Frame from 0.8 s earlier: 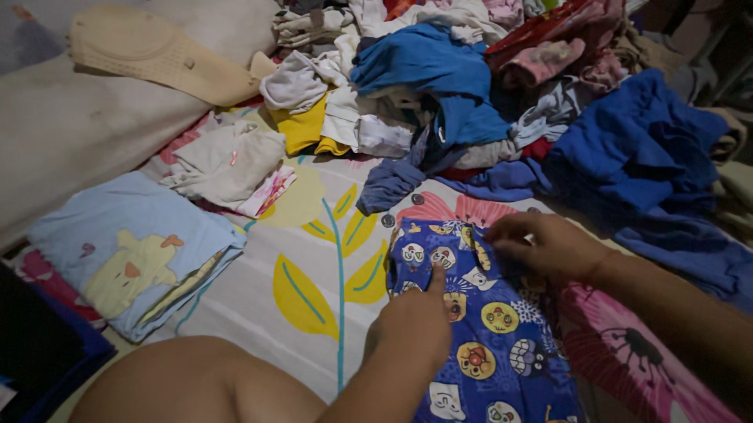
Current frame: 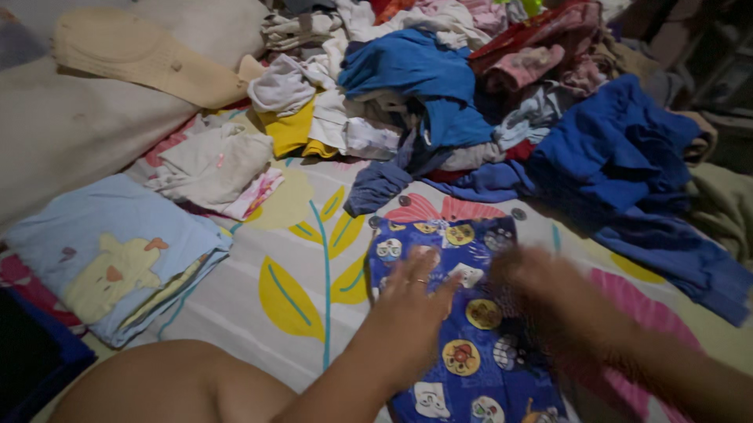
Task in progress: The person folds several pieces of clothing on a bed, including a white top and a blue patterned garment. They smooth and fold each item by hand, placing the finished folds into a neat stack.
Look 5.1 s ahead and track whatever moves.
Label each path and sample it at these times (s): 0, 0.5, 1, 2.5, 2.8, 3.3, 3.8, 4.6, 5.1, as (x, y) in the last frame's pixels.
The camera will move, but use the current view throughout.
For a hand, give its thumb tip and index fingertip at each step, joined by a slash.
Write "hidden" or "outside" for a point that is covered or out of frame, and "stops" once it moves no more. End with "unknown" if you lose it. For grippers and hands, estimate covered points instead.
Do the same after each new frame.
blue cartoon-patterned garment: (468, 323) (463, 321) (464, 296) (465, 294) (466, 292) (470, 275) (468, 250) (465, 244) (445, 245)
left hand: (441, 329)/(460, 281) (408, 415)/(469, 386) (441, 322)/(442, 311) (416, 357)/(447, 296) (407, 336)/(450, 292) (417, 293)/(432, 290) (416, 224)/(397, 227) (447, 278)/(451, 229) (439, 253)/(424, 219)
right hand: (516, 297)/(497, 279) (558, 418)/(523, 397) (536, 323)/(518, 299) (542, 370)/(485, 289) (534, 347)/(492, 235) (544, 314)/(512, 287) (507, 239)/(509, 260) (435, 259)/(424, 225) (469, 252)/(467, 229)

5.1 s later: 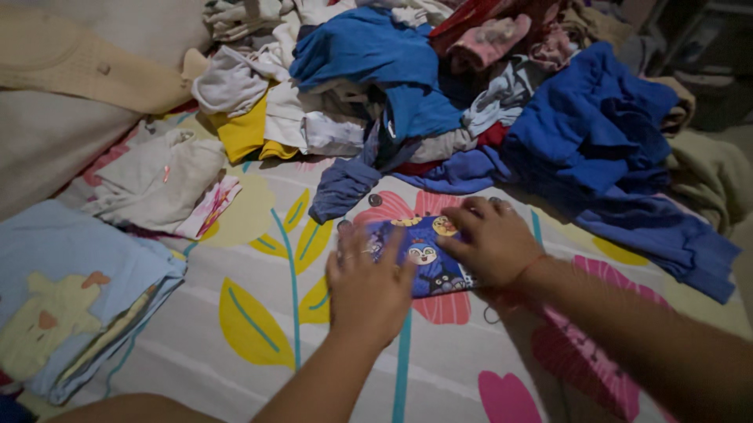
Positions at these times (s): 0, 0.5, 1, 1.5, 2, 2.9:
blue cartoon-patterned garment: (418, 255) (383, 282) outside outside outside (85, 278)
left hand: (414, 260)/(396, 222) (340, 267)/(341, 248) outside outside (86, 271)/(56, 237) (532, 219)/(513, 167)
right hand: (448, 253)/(444, 227) (432, 274)/(431, 272) (122, 294)/(126, 289) (80, 294)/(86, 293) (118, 306)/(121, 299) (564, 193)/(602, 152)

